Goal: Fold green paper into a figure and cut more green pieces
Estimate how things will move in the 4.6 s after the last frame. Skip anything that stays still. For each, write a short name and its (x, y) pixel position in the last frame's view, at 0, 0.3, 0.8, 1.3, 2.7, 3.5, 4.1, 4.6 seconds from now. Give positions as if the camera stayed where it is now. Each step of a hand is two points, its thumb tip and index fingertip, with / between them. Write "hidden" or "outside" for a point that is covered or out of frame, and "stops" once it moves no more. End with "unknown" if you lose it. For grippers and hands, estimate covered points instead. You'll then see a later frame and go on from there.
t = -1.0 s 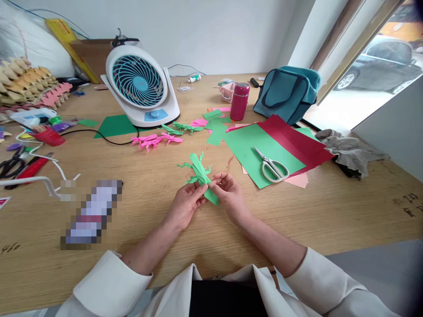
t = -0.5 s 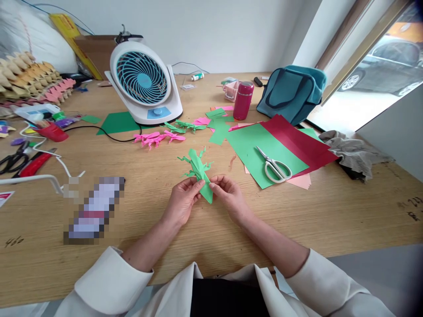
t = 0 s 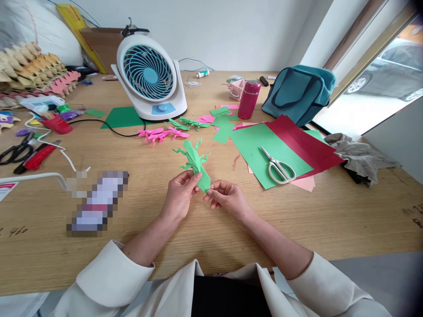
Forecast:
green folded paper insect, front section with legs: (192, 157) (192, 156) (191, 157) (191, 157) (191, 159) (202, 163) (208, 168) (208, 171)
green folded paper insect, tail section: (204, 181) (204, 181) (205, 181) (205, 181) (206, 180) (211, 189) (215, 191) (213, 192)
left hand: (204, 175)/(198, 180) (203, 175)/(198, 179) (205, 175)/(199, 179) (206, 174)/(199, 179) (207, 175)/(200, 179) (214, 182)/(210, 182) (214, 185)/(210, 188) (206, 186)/(201, 195)
right hand: (204, 190)/(208, 192) (206, 190)/(209, 191) (205, 189)/(211, 190) (206, 190)/(212, 181) (204, 190)/(211, 195) (213, 179)/(216, 185) (218, 183)/(219, 189) (218, 185)/(220, 189)

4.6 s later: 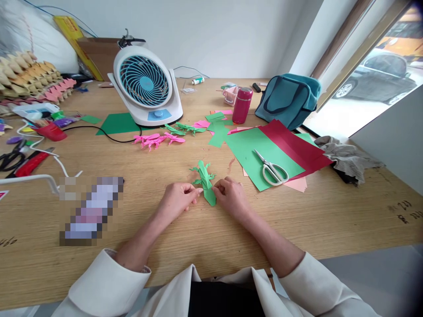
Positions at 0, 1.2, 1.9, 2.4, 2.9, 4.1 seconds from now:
green folded paper insect, front section with legs: (204, 175) (202, 174) (203, 171) (190, 183) (189, 186) (184, 183)
green folded paper insect, tail section: (210, 195) (207, 187) (209, 181) (205, 188) (204, 190) (208, 188)
left hand: (202, 189)/(198, 198) (187, 182)/(191, 180) (185, 177)/(188, 178) (189, 186)/(199, 176) (191, 189)/(195, 183) (189, 190)/(192, 170)
right hand: (214, 188)/(216, 192) (198, 187)/(208, 170) (208, 182)/(208, 172) (200, 191)/(198, 181) stops

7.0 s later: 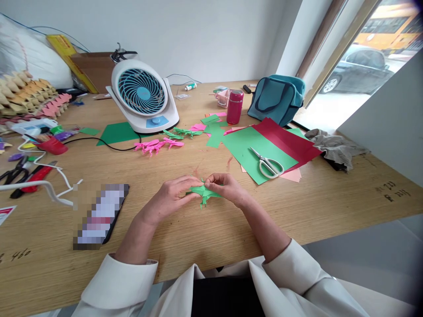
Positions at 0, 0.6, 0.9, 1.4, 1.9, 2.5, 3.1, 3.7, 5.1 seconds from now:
green folded paper insect, front section with legs: (197, 189) (192, 185) (193, 185) (187, 184) (185, 186) stops
green folded paper insect, tail section: (211, 193) (211, 187) (212, 186) (210, 182) (208, 180) (208, 180) (206, 178) (210, 184) (207, 187)
left hand: (199, 195)/(205, 187) (196, 188)/(199, 182) (197, 190)/(200, 183) (191, 188)/(194, 181) (196, 181)/(195, 183) (197, 181)/(195, 183) (197, 181)/(195, 180) (196, 182)/(199, 184) (196, 182)/(197, 185)
right hand: (203, 184)/(206, 189) (203, 191)/(202, 185) (204, 189)/(203, 186) (207, 185)/(204, 180) (204, 184)/(203, 180) (202, 182)/(206, 177) (202, 180)/(206, 178) (203, 184)/(202, 184) (205, 185)/(206, 187)

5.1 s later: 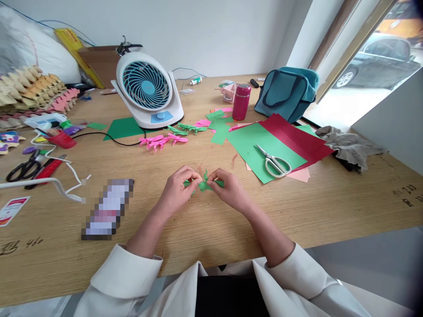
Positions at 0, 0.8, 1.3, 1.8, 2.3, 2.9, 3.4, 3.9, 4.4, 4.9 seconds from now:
green folded paper insect, front section with legs: (188, 183) (186, 182) (186, 183) hidden hidden (181, 178) (193, 183) (187, 181) (187, 180) (191, 188)
left hand: (200, 179)/(201, 182) (199, 176)/(199, 179) (200, 177)/(199, 182) (201, 177)/(202, 178) (200, 177)/(202, 173) (203, 177)/(200, 177) (198, 173)/(200, 172) (197, 173)/(198, 175) (199, 175)/(198, 179) (196, 174)/(197, 181)
right hand: (208, 182)/(209, 185) (206, 178)/(209, 177) (204, 178)/(211, 178) (207, 177)/(211, 178) (210, 180)/(210, 183) (205, 178)/(210, 179) (206, 176)/(212, 174) (203, 179)/(210, 178) (201, 187)/(203, 179) (202, 186)/(196, 176)

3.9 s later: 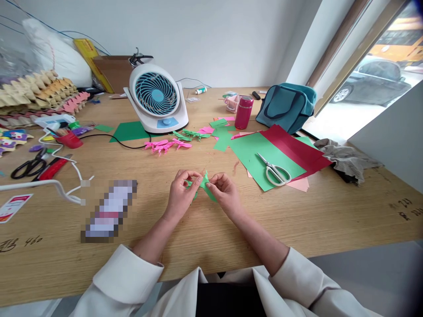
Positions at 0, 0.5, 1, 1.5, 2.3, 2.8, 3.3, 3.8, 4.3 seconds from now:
green folded paper insect, front section with legs: (190, 184) (191, 183) (195, 192) (191, 185) (191, 182) (196, 186) stops
green folded paper insect, tail section: (208, 187) (211, 186) (209, 186) (215, 180) (212, 187) (214, 189) stops
left hand: (201, 177)/(201, 179) (203, 179)/(202, 183) (200, 178)/(200, 185) (193, 190)/(200, 176) (195, 187)/(199, 180) (198, 190)/(204, 180) (200, 191)/(205, 183) (199, 187)/(205, 179) (199, 192)/(203, 184)
right hand: (207, 183)/(213, 182) (204, 191)/(207, 183) (205, 190)/(200, 180) (211, 183)/(208, 175) (208, 190)/(204, 185) (207, 192)/(205, 187) (206, 193)/(205, 188) (207, 189)/(207, 183) (207, 193)/(204, 186)

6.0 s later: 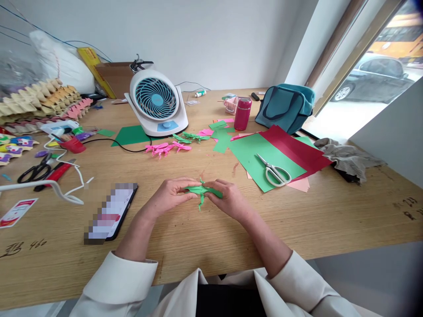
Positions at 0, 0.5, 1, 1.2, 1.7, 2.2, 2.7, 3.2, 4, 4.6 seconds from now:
left hand: (199, 195)/(203, 186) (198, 194)/(204, 185) (199, 196)/(204, 186) (198, 195)/(204, 187) (200, 199)/(205, 190) (201, 198)/(204, 192) (199, 195)/(204, 189) (200, 196)/(204, 189) (194, 188)/(199, 178) (198, 195)/(201, 189)
right hand: (207, 194)/(201, 188) (207, 194)/(206, 190) (206, 194)/(204, 191) (206, 194)/(205, 190) (206, 196)/(206, 195) (204, 193)/(205, 194) (206, 190)/(206, 188) (206, 188)/(206, 187) (209, 200)/(205, 191) (206, 200)/(205, 194)

